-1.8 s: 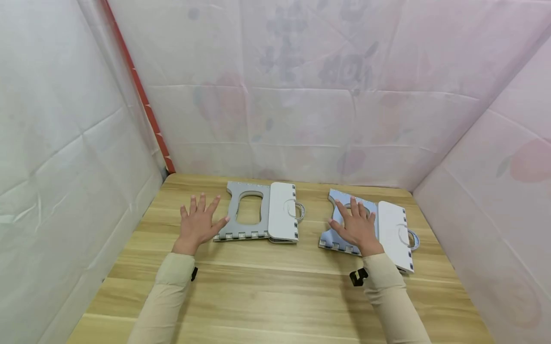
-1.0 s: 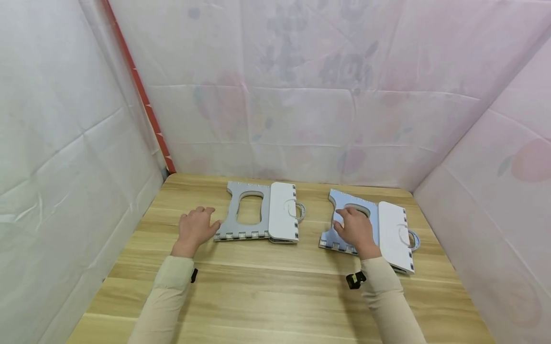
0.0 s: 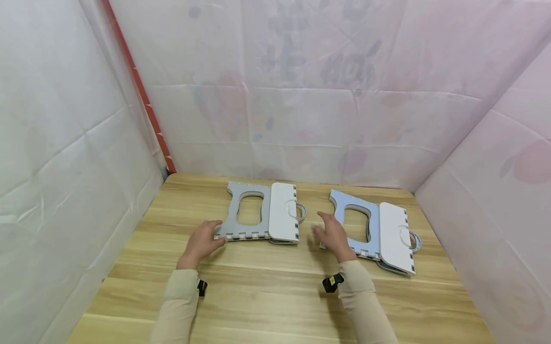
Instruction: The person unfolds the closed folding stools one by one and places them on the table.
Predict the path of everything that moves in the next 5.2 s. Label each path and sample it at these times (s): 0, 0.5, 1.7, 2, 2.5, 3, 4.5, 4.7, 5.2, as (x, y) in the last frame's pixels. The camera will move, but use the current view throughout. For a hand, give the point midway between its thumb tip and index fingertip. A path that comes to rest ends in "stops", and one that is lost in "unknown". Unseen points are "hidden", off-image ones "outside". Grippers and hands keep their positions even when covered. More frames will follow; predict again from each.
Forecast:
left hand: (230, 233) (231, 234) (229, 236) (229, 234) (229, 234) (228, 235) (223, 244) stops
right hand: (326, 221) (316, 219) (313, 215) (313, 217) (311, 219) (311, 219) (310, 213) (309, 211) (306, 208)

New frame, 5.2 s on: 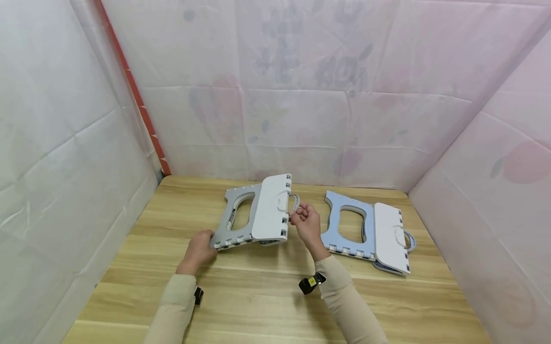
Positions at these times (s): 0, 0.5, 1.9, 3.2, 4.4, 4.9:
grey and white folding stool: (254, 212) (252, 210) (244, 204) (236, 202) (229, 201) (226, 201)
right hand: (302, 209) (296, 206) (274, 191) (253, 183) (239, 179) (232, 178)

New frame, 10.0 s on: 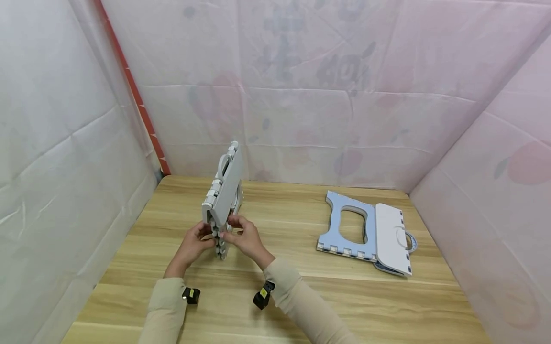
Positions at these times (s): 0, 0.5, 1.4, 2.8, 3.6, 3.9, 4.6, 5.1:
right hand: (230, 228) (226, 230) (227, 232) (231, 234) (235, 235) (236, 235) (239, 234) (242, 236)

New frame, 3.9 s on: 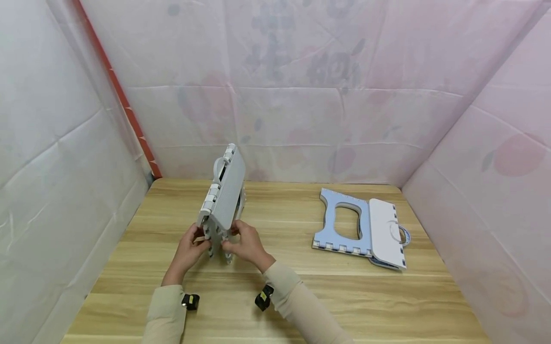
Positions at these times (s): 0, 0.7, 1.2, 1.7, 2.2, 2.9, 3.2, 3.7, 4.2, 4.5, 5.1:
left hand: (215, 235) (216, 237) (216, 238) (216, 238) (212, 238) (210, 237) (209, 237) (207, 237) (206, 236) stops
right hand: (231, 237) (234, 236) (237, 238) (241, 237) (243, 236) (246, 237) (247, 236) stops

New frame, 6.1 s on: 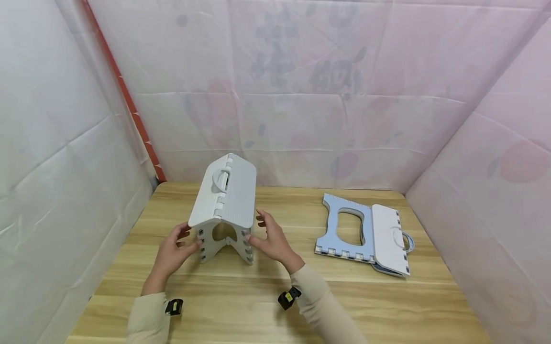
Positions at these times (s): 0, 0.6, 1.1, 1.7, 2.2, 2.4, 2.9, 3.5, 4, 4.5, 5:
left hand: (201, 235) (200, 231) (205, 223) (214, 219) stops
right hand: (258, 225) (261, 218) (248, 210) (236, 214) stops

